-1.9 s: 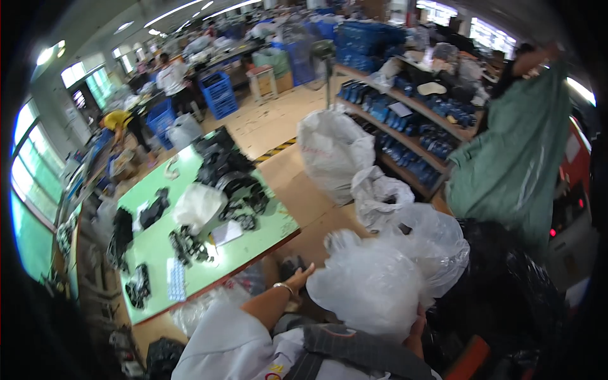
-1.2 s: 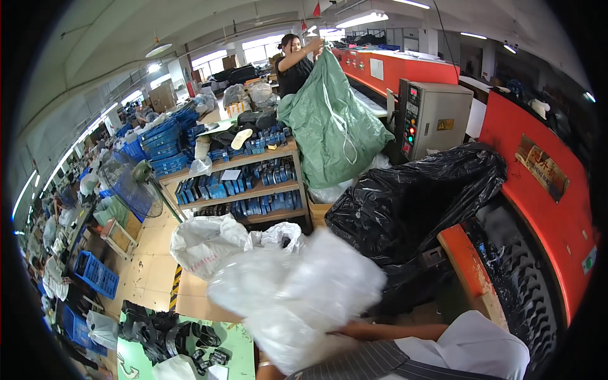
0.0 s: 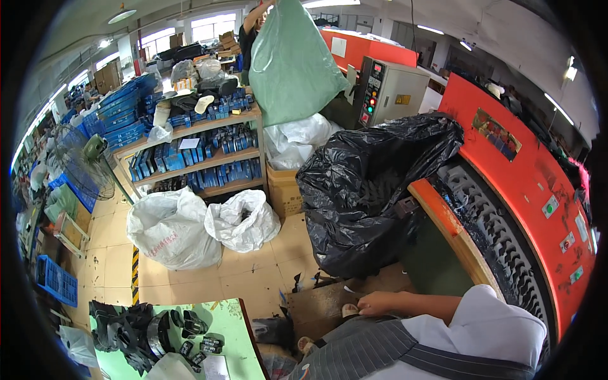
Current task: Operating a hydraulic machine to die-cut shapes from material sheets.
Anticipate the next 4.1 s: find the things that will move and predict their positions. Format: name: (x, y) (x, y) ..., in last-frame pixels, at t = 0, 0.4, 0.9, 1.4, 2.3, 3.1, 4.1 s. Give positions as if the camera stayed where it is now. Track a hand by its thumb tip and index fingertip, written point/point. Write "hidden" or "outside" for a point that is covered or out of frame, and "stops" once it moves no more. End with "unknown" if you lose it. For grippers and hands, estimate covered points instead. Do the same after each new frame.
wavy metal cutting die: hidden hidden hidden hidden (536, 270) (540, 310) (533, 275)
sliding press tray with wooden edge: (475, 242) (475, 242) (498, 271) (489, 277) (470, 288) (476, 313) (476, 313)
large gray sheet with cutouts: (499, 233) (499, 233) (499, 233) (517, 257) (510, 249) (511, 272) (511, 272)
left hand: (282, 342)/(277, 341) (270, 346)/(267, 343) (435, 278)/(434, 270) (503, 282)/(497, 282) (500, 302)/(491, 303) (546, 298)/(539, 287) (520, 296)/(522, 289)
right hand: (359, 314)/(359, 309) (394, 298)/(391, 291) (504, 286)/(511, 280) (500, 312)/(508, 306) (529, 274)/(534, 273) (537, 324)/(540, 308) (530, 280)/(529, 284)

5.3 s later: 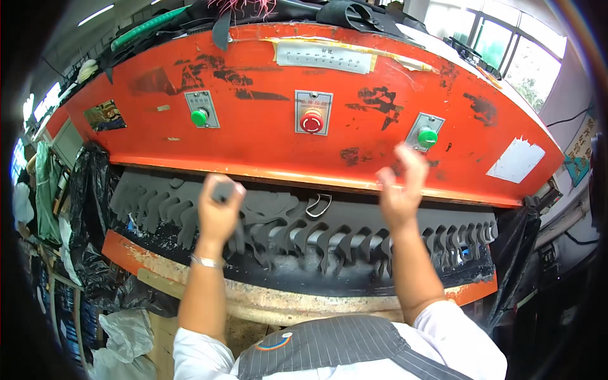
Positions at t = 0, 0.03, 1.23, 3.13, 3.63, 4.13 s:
wavy metal cutting die: (318, 204) (318, 204) hidden hidden hidden (368, 195)
sliding press tray with wooden edge: (299, 280) (299, 280) (404, 259) outside stops
curved gray foam piece: (222, 192) (210, 177) (483, 281) hidden hidden hidden
left hand: (248, 195)/(240, 194) (228, 171)/(219, 172) (352, 284)/(339, 274) unknown
right hand: (370, 182)/(389, 157) (395, 155)/(413, 137) (470, 303)/(475, 286) unknown

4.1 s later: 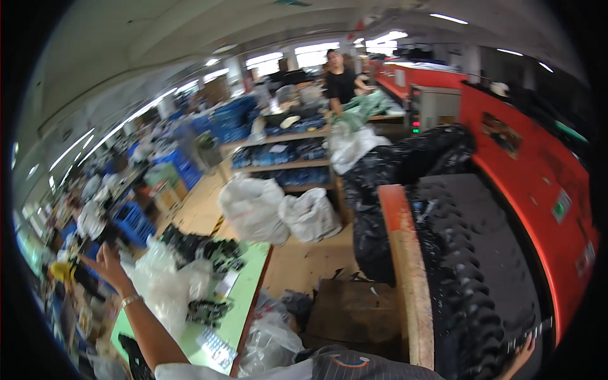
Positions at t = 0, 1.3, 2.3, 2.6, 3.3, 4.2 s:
wavy metal cutting die: (528, 335) (493, 351) (456, 343) (446, 340) (448, 361) (493, 360)
curved gray foam piece: hidden hidden hidden hidden (433, 365) (377, 315)
left hand: (104, 245)/(83, 252) (300, 276)/(301, 268) unknown
right hand: (528, 341)/(533, 336) (481, 367)/(498, 343) (407, 367)/(415, 348) (427, 363)/(435, 351) (417, 379)/(434, 369) (471, 368)/(474, 369)

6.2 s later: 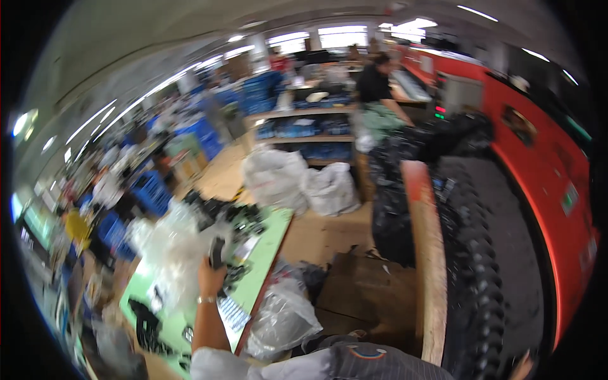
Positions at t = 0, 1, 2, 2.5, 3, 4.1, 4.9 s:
wavy metal cutting die: (521, 361) (526, 348) (529, 345) (525, 352) (521, 358) (525, 345) (526, 326)
curved gray foam piece: (217, 252) (193, 142) (343, 278) (205, 222) (179, 204) (477, 311) (460, 318)
left hand: (222, 268)/(213, 260) (206, 163)/(189, 151) (335, 292)/(334, 273) (222, 239)/(212, 225) (187, 214)/(170, 199) (470, 314)/(480, 302) (451, 310)/(464, 307)

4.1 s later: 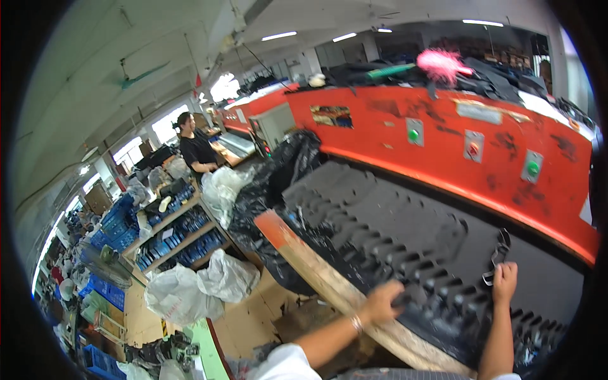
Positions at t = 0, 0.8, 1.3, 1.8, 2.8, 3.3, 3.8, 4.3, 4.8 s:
wavy metal cutting die: (498, 256) (477, 243) (458, 224) (463, 217) hidden hidden hidden hidden (470, 209)
sliding press tray with wooden edge: (375, 294) (375, 294) (375, 294) (375, 294) (375, 294) (375, 294) (473, 252) (447, 252) (425, 268)
large gray sheet with cutouts: (423, 237) (423, 237) (423, 237) (423, 237) (423, 237) (423, 237) (423, 237) (468, 218) (451, 218)
curved gray foam piece: (410, 296) (405, 307) (409, 304) (415, 301) (420, 126) (453, 242) hidden hidden hidden
left hand: (405, 304)/(405, 289) (390, 308)/(399, 297) (394, 304)/(403, 293) (401, 305)/(409, 290) (416, 137)/(415, 130) (443, 250)/(445, 248) (428, 229)/(422, 230) (427, 249)/(422, 248) (414, 271)/(407, 269)
right hand: (502, 270)/(502, 270) (462, 272)/(485, 252) (440, 251)/(462, 237) (444, 248)/(465, 232) (518, 141)/(533, 133) (463, 240)/(464, 233) unknown

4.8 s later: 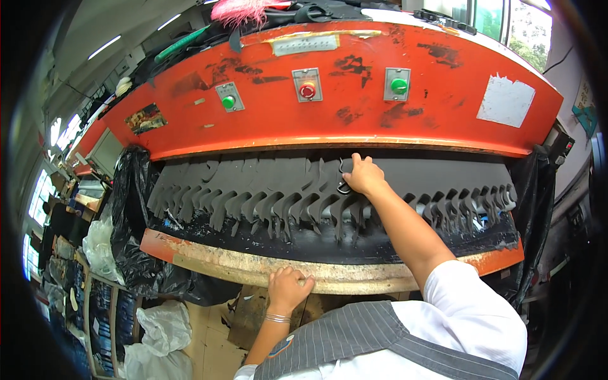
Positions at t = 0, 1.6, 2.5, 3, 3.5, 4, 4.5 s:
wavy metal cutting die: (345, 177) (362, 183) (365, 164) stops
sliding press tray with wooden edge: (323, 252) (315, 269) (315, 269) (315, 269) (334, 205) (338, 205) (338, 228)
large gray sheet with cutouts: (323, 190) (333, 189) (333, 189) (333, 189) (330, 175) (334, 166) (335, 179)
curved gray foam piece: hidden (354, 236) (214, 131) (323, 218) (322, 213) (319, 213) (316, 238)
left hand: (310, 278)/(301, 278) (347, 252)/(347, 235) (229, 120)/(221, 121) (319, 239)/(316, 226) (332, 223)/(320, 190) (339, 228)/(326, 219) (338, 258)/(322, 258)
right hand: (344, 175)/(357, 158) (357, 218)/(369, 191) (394, 125)/(408, 112) (358, 219)/(361, 209) (366, 255)/(368, 229) (374, 239)/(378, 223) (379, 267)/(380, 258)

